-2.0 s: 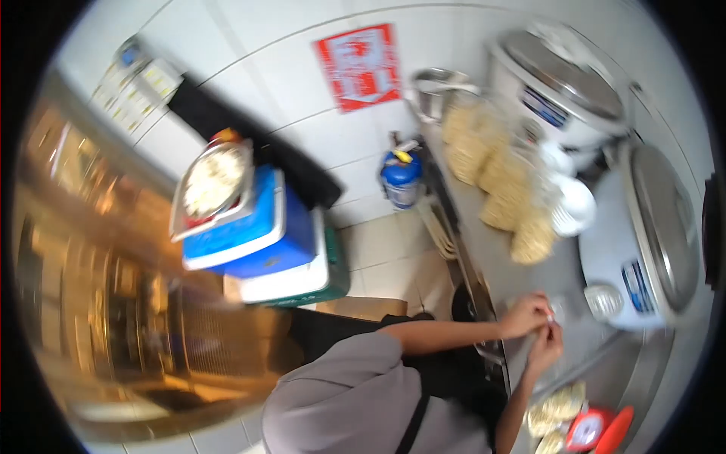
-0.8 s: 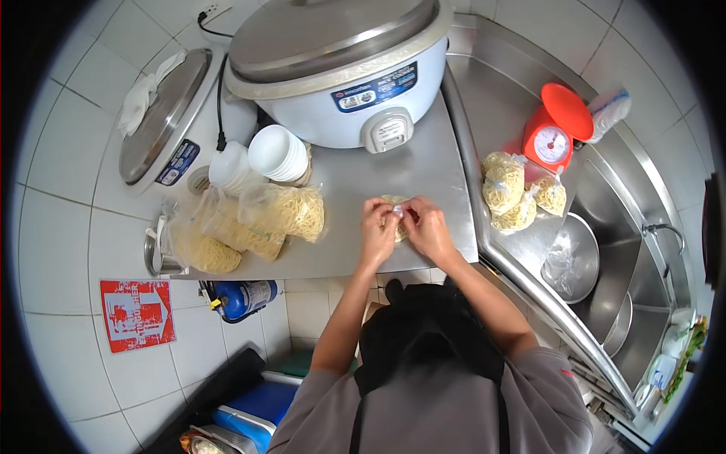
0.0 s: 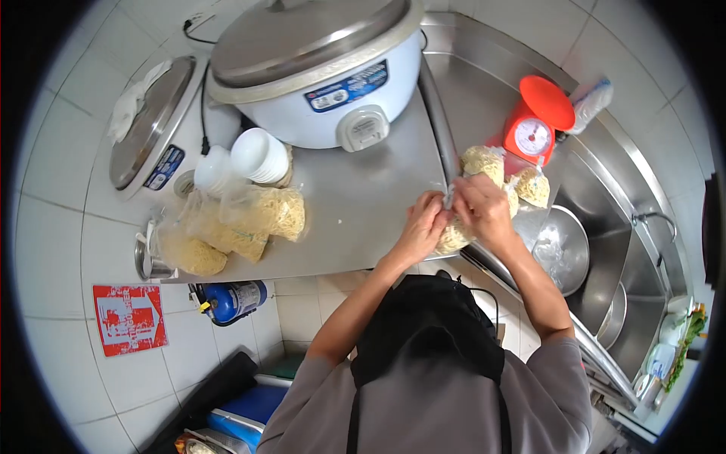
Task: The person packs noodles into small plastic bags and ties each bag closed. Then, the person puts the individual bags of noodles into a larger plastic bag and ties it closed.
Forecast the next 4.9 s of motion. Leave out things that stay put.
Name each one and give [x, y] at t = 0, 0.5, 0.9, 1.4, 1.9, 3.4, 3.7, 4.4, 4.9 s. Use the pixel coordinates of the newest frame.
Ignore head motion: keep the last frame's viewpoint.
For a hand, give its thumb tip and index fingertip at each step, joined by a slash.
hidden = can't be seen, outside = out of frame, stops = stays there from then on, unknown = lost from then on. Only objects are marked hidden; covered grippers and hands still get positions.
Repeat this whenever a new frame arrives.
small clear bag of noodles: [454, 232] [521, 221] [543, 225] [540, 249] hidden [489, 228] [495, 231] stops
small clear bag of noodles: [280, 212] [280, 212] [280, 212] [280, 212] [280, 212] [280, 212] [280, 212] [315, 220] [388, 228]
left hand: [448, 213]/[445, 201] [477, 263]/[483, 249] [413, 320]/[408, 309] [426, 310]/[428, 301] [437, 307]/[437, 300] [373, 313]/[373, 307] [334, 295]/[329, 288] [286, 217]/[282, 201] [371, 226]/[359, 192]
right hand: [458, 196]/[457, 181] [541, 235]/[540, 227] [490, 309]/[491, 305] [538, 233]/[545, 223] [504, 263]/[503, 260] [497, 240]/[504, 210] [391, 221]/[390, 197] [297, 214]/[304, 200] [365, 216]/[368, 199]

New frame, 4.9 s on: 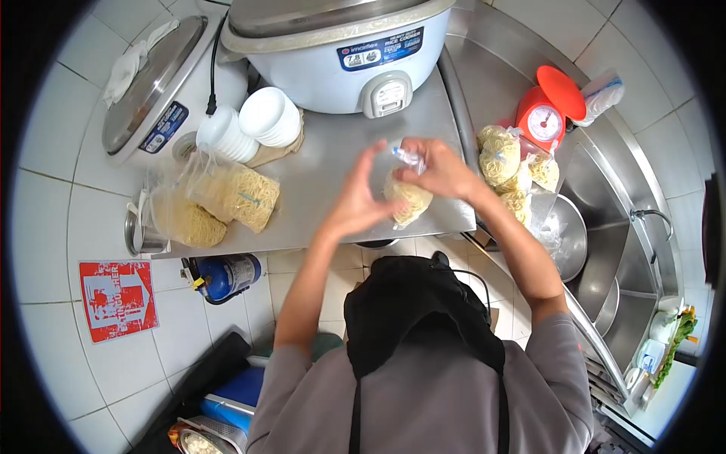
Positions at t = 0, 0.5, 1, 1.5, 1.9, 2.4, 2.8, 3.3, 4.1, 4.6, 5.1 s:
small clear bag of noodles: [408, 197] [424, 208] [429, 203] [475, 171] [437, 214] [434, 201] [419, 187] [421, 184] [466, 167] stops
small clear bag of noodles: [250, 199] [250, 199] [250, 199] [250, 199] [250, 199] [250, 199] [250, 199] [250, 199] [250, 199] [306, 213] [370, 205]
left hand: [403, 190]/[391, 153] [435, 190]/[440, 175] [433, 193]/[438, 182] [472, 192]/[471, 181] [442, 197]/[444, 189] [429, 183]/[431, 176] [427, 185]/[421, 183] [423, 189]/[423, 194] [237, 180]/[203, 182] [286, 198]/[273, 198] [374, 221]/[350, 182]
right hand: [397, 178]/[399, 161] [418, 193]/[430, 195] [447, 210]/[449, 191] [511, 190]/[508, 224] [444, 197]/[441, 201] [442, 187]/[446, 182] [431, 204]/[434, 191] [433, 193]/[434, 186] [472, 139]/[474, 140] [279, 208]/[248, 150] [353, 198]/[352, 185]

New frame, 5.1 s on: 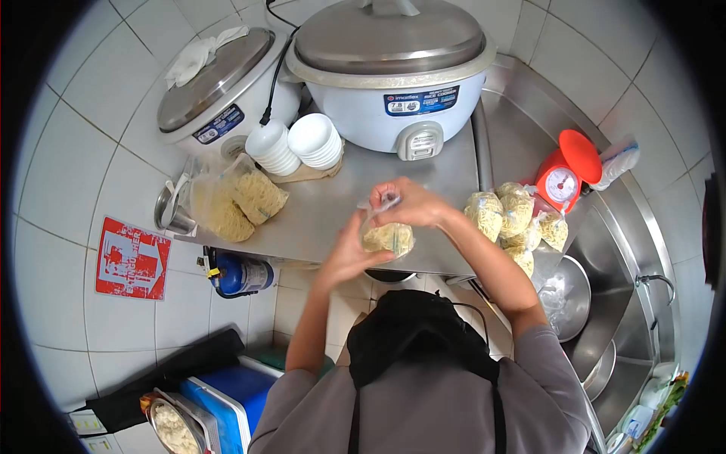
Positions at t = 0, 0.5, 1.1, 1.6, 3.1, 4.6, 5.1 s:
small clear bag of noodles: [389, 237] [397, 232] [403, 234] [463, 191] [415, 221] [447, 193] [447, 193]
small clear bag of noodles: [260, 196] [260, 196] [260, 196] [260, 196] [260, 196] [252, 203] [280, 228]
left hand: [389, 249]/[375, 212] [412, 221]/[411, 208] [415, 223]/[417, 212] [439, 241]/[444, 230] [411, 224]/[410, 222] [260, 190]/[257, 191] [280, 244]/[272, 246]
right hand: [375, 224]/[377, 214] [404, 227]/[411, 223] [418, 243]/[423, 237] [450, 244]/[446, 263] [421, 227]/[422, 225] [388, 231]/[379, 212] [308, 217]/[295, 212]

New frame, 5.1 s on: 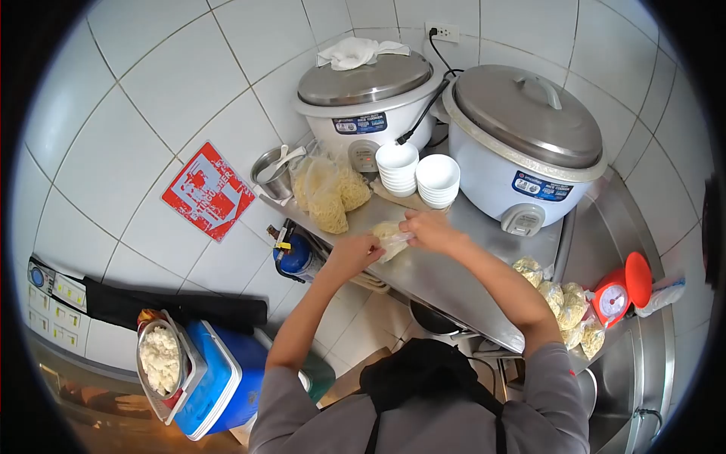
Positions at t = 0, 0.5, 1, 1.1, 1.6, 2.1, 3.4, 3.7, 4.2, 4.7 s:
small clear bag of noodles: [389, 239] [460, 278] [474, 280] [473, 285] [481, 281] [478, 285] [476, 287] [478, 285] stops
left hand: [382, 253]/[373, 251] [457, 259]/[446, 224] [473, 263]/[474, 254] [478, 269]/[483, 261] [491, 273]/[491, 257] [486, 270]/[486, 263] [475, 270]/[477, 266] [473, 264]/[479, 260] [479, 272]/[480, 273] [472, 278]/[473, 279]
right hand: [414, 242]/[406, 233] [449, 250]/[454, 229] [478, 254]/[487, 240] [477, 267]/[482, 256] [496, 266]/[495, 251] [490, 271]/[487, 260] [482, 268]/[477, 264] [488, 274]/[480, 261] [482, 285]/[484, 280] [478, 284]/[480, 284]

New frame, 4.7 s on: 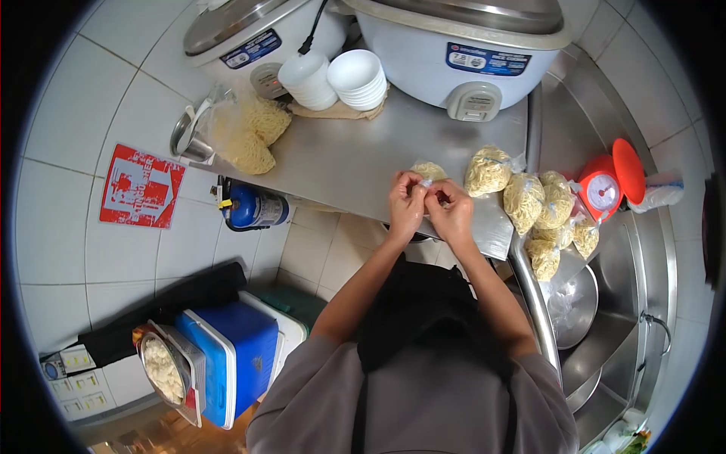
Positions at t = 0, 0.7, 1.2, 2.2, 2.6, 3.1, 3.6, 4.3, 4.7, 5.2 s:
small clear bag of noodles: [428, 185] [426, 184] [447, 168] stops
small clear bag of noodles: [245, 149] [245, 149] [245, 149] [406, 202] [379, 168] [375, 180] [407, 186] [397, 171] [408, 227] [390, 190]
left hand: [422, 184]/[423, 185] [425, 174]/[423, 174] [402, 156]/[385, 140] [367, 162]/[360, 154] [350, 150]/[349, 133] [406, 180]/[393, 164] [412, 188]/[408, 169] [394, 178]/[396, 167] [382, 224]/[386, 218] [379, 174]/[380, 172]
right hand: [430, 191]/[432, 190] [430, 188]/[433, 184] [465, 144]/[471, 134] [394, 158]/[367, 133] [362, 166]/[368, 148] [357, 171]/[368, 171] [390, 201]/[379, 182] [441, 165]/[431, 188] [393, 210]/[378, 204] [394, 186]/[388, 175]

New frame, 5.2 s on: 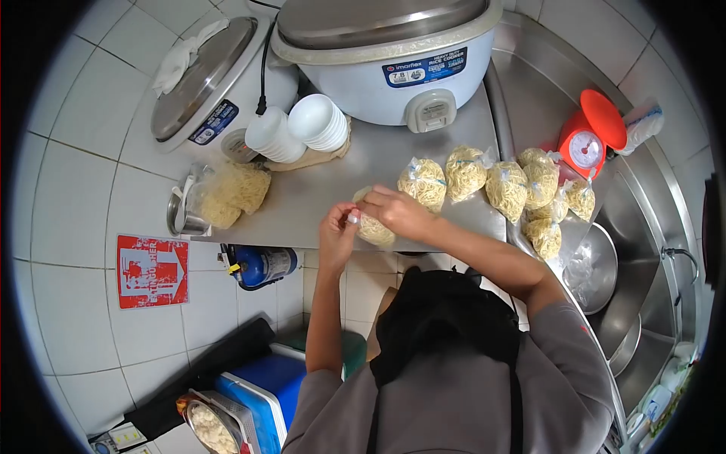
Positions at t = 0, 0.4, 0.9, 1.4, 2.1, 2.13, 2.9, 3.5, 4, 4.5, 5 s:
small clear bag of noodles: [374, 221] [377, 214] [379, 214] [378, 222] [361, 194] [362, 193] [369, 190] stops
small clear bag of noodles: hidden hidden hidden hidden [217, 199] [216, 197] [342, 243] [341, 239] [342, 217] [341, 220] [354, 296]
left hand: [358, 211]/[360, 208] [368, 213]/[368, 212] [378, 216]/[380, 217] [377, 214]/[378, 206] [224, 173]/[214, 174] [224, 173]/[215, 177] [259, 215]/[239, 207] [340, 211]/[331, 193] [346, 206]/[340, 194] [337, 216]/[336, 205] [342, 267]/[341, 260]
right hand: [375, 218]/[367, 210] [381, 231]/[379, 220] [391, 216]/[388, 212] [383, 213]/[388, 209] [370, 227]/[362, 220] [371, 222]/[365, 216] [297, 237]/[297, 224] [292, 230]/[302, 215] [325, 221]/[314, 207] [348, 191]/[357, 204] [349, 255]/[349, 259]

